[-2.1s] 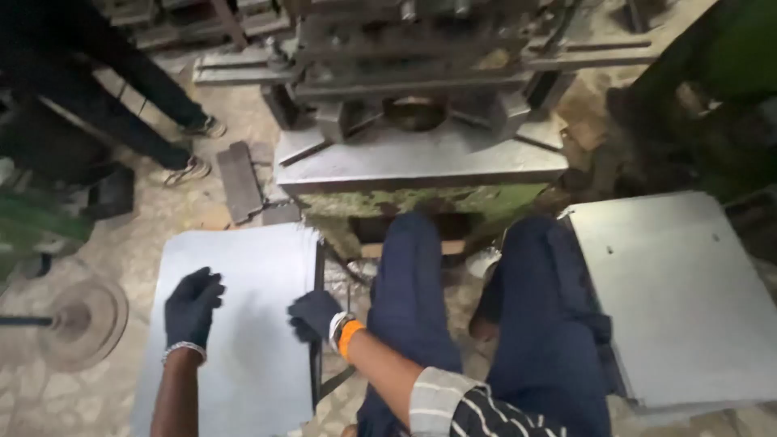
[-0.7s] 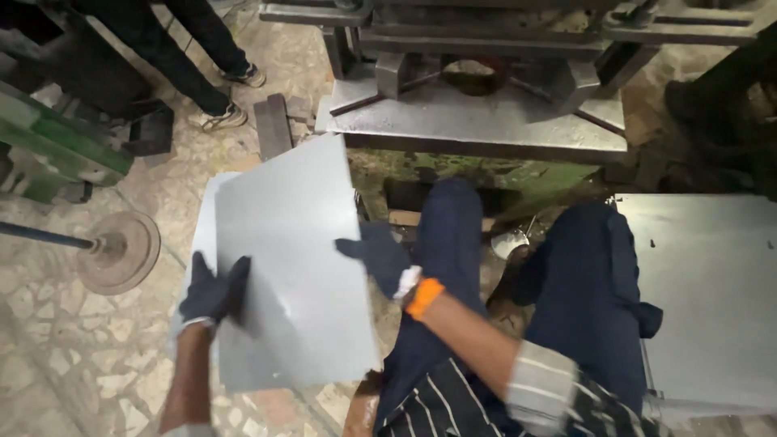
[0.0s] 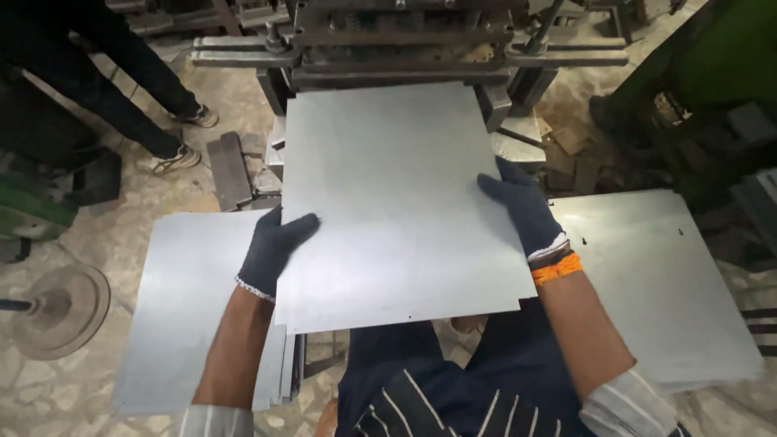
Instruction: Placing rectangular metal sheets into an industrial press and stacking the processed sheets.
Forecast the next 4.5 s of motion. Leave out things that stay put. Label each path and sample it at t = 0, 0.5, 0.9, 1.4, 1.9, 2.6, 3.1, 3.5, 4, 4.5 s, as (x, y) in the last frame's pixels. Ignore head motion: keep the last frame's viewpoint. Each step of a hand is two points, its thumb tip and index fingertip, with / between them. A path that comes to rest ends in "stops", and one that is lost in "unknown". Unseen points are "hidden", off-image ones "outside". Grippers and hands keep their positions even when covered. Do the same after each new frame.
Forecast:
grey rectangular metal sheet: (395, 204) (412, 141) (405, 121) (402, 120) (402, 120) (398, 114) (393, 116) (394, 116) (399, 116) (395, 220)
left hand: (305, 217)/(291, 205) (345, 136)/(319, 140) (338, 119)/(315, 119) (334, 108)/(319, 117) (337, 103)/(317, 116) (323, 104)/(320, 112) (321, 106)/(319, 114) (322, 105)/(316, 112) (331, 104)/(319, 110) (327, 222)/(306, 216)
right hand: (466, 180)/(488, 154) (488, 130)/(505, 117) (484, 100)/(493, 95) (474, 94)/(483, 94) (464, 102)/(474, 96) (474, 93)/(470, 88) (473, 93)/(470, 96) (475, 94)/(471, 105) (462, 91)/(471, 95) (467, 194)/(479, 182)

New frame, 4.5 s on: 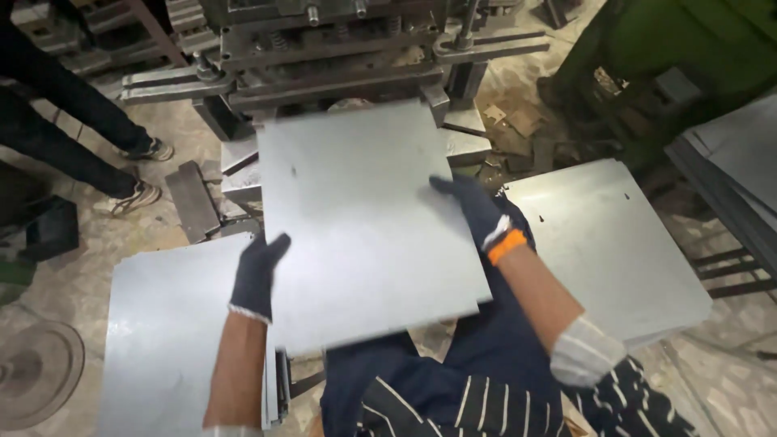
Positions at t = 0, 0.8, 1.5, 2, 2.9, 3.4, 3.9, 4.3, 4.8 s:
grey rectangular metal sheet: (364, 221) (339, 273) (352, 280) stops
grey rectangular metal sheet: (185, 337) (185, 337) (185, 337) (136, 373) (175, 332) (344, 209) (362, 164) (342, 141) (350, 134)
left hand: (291, 233)/(270, 230) (292, 247)/(273, 252) (113, 310)/(106, 308) (187, 348)/(145, 353) (141, 333)/(119, 335) (268, 203)/(246, 196) (285, 164)/(267, 157) (287, 132)/(264, 136) (283, 127)/(268, 141)
right hand: (430, 185)/(442, 172) (424, 203)/(442, 177) (224, 350)/(253, 330) (238, 348)/(252, 356) (249, 272)/(278, 242) (419, 176)/(439, 159) (430, 132)/(448, 128) (407, 105)/(425, 101) (410, 100)/(423, 98)

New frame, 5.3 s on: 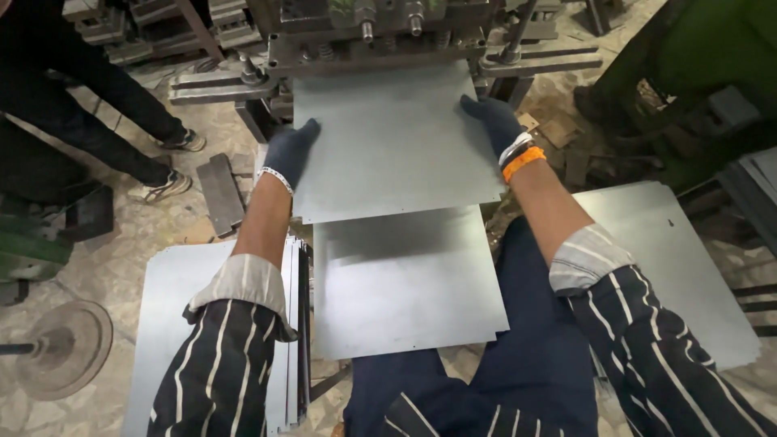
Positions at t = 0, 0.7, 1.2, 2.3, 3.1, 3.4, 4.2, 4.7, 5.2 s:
grey rectangular metal sheet: (392, 136) (388, 138) (389, 141) (397, 197) (404, 263) (412, 266) (710, 285) (636, 272) (642, 285)
left hand: (318, 117)/(308, 137) (313, 127)/(306, 145) (314, 128)/(311, 146) (327, 207)/(303, 200) (353, 262)/(314, 237) (351, 269)/(316, 235) (651, 308)/(601, 240) (542, 246)/(539, 212) (548, 254)/(558, 210)
right hand: (457, 100)/(466, 103) (464, 103)/(457, 109) (464, 105)/(457, 110) (467, 182)/(480, 156) (457, 257)/(480, 228) (474, 262)/(489, 232) outside (698, 286)/(747, 279) (694, 266)/(735, 267)

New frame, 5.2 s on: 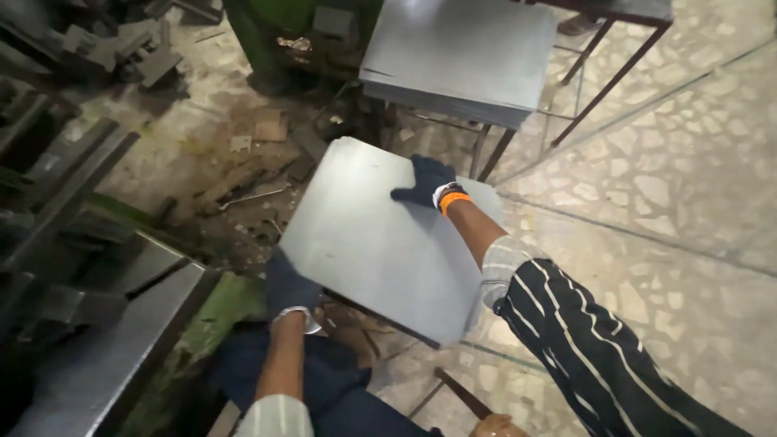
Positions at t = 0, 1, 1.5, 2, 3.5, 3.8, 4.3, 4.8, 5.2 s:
grey rectangular metal sheet: (382, 237) (398, 243) (394, 232) (395, 232) (396, 226) (404, 231) (401, 226) (415, 217) (415, 222)
left hand: (310, 292)/(278, 250) (317, 270)/(273, 252) (307, 253)/(271, 239) (314, 235)/(278, 231) (318, 230)/(270, 230) (324, 232)/(279, 227) (303, 249)/(266, 244) (314, 272)/(314, 262) (314, 262)/(311, 258)
right hand: (390, 192)/(414, 157) (354, 173)/(375, 146) (455, 184)/(472, 170) (476, 178)/(485, 172) (361, 180)/(381, 139) (363, 181)/(385, 142) (322, 204)/(315, 170) (295, 255)/(286, 239) (295, 257)/(289, 239)

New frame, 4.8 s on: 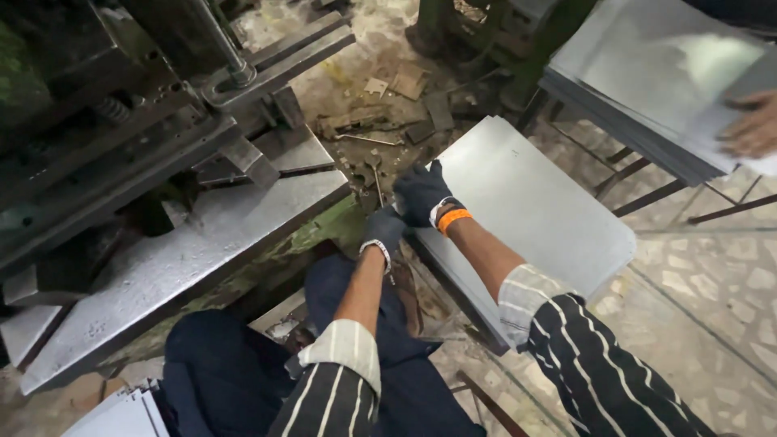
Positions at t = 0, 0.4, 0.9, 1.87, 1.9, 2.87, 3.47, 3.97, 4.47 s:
grey rectangular metal sheet: (516, 225) (515, 230) (504, 236) (530, 213) stops
grey rectangular metal sheet: (121, 419) (121, 419) (121, 419) (121, 419) (121, 419) (121, 419) outside outside outside
left hand: (404, 230)/(406, 221) (412, 221)/(408, 217) (434, 207)/(386, 186) (406, 200)/(391, 191) (401, 201)/(388, 192) outside outside outside outside
right hand: (400, 206)/(397, 189) (400, 209)/(400, 190) (486, 149)/(526, 130) (400, 186)/(408, 175) (391, 191)/(397, 181) outside outside outside outside

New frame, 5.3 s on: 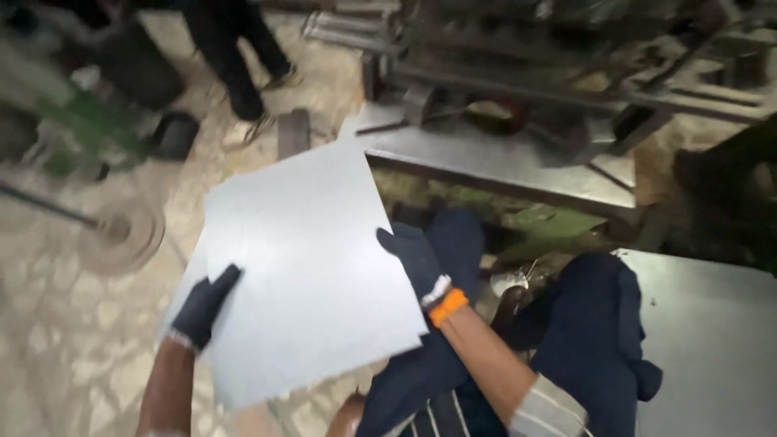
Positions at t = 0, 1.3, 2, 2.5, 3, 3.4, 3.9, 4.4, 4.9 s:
grey rectangular metal sheet: (310, 273) (509, 151) (519, 130) (521, 124) (512, 126) (521, 118) (519, 130) (496, 250) (491, 260)
left hand: (230, 269)/(222, 270) (445, 138)/(426, 138) (458, 98)/(428, 106) (453, 94)/(426, 101) (455, 85)/(422, 95) (455, 89)/(429, 100) (434, 83)/(422, 93) (415, 237)/(396, 226) (422, 248)/(401, 240)
right hand: (370, 235)/(380, 230) (605, 146)/(613, 141) (611, 111)/(618, 110) (614, 108)/(618, 111) (602, 106)/(607, 113) (613, 103)/(611, 111) (611, 105)/(613, 115) (580, 243)/(589, 234) (568, 255)/(575, 249)

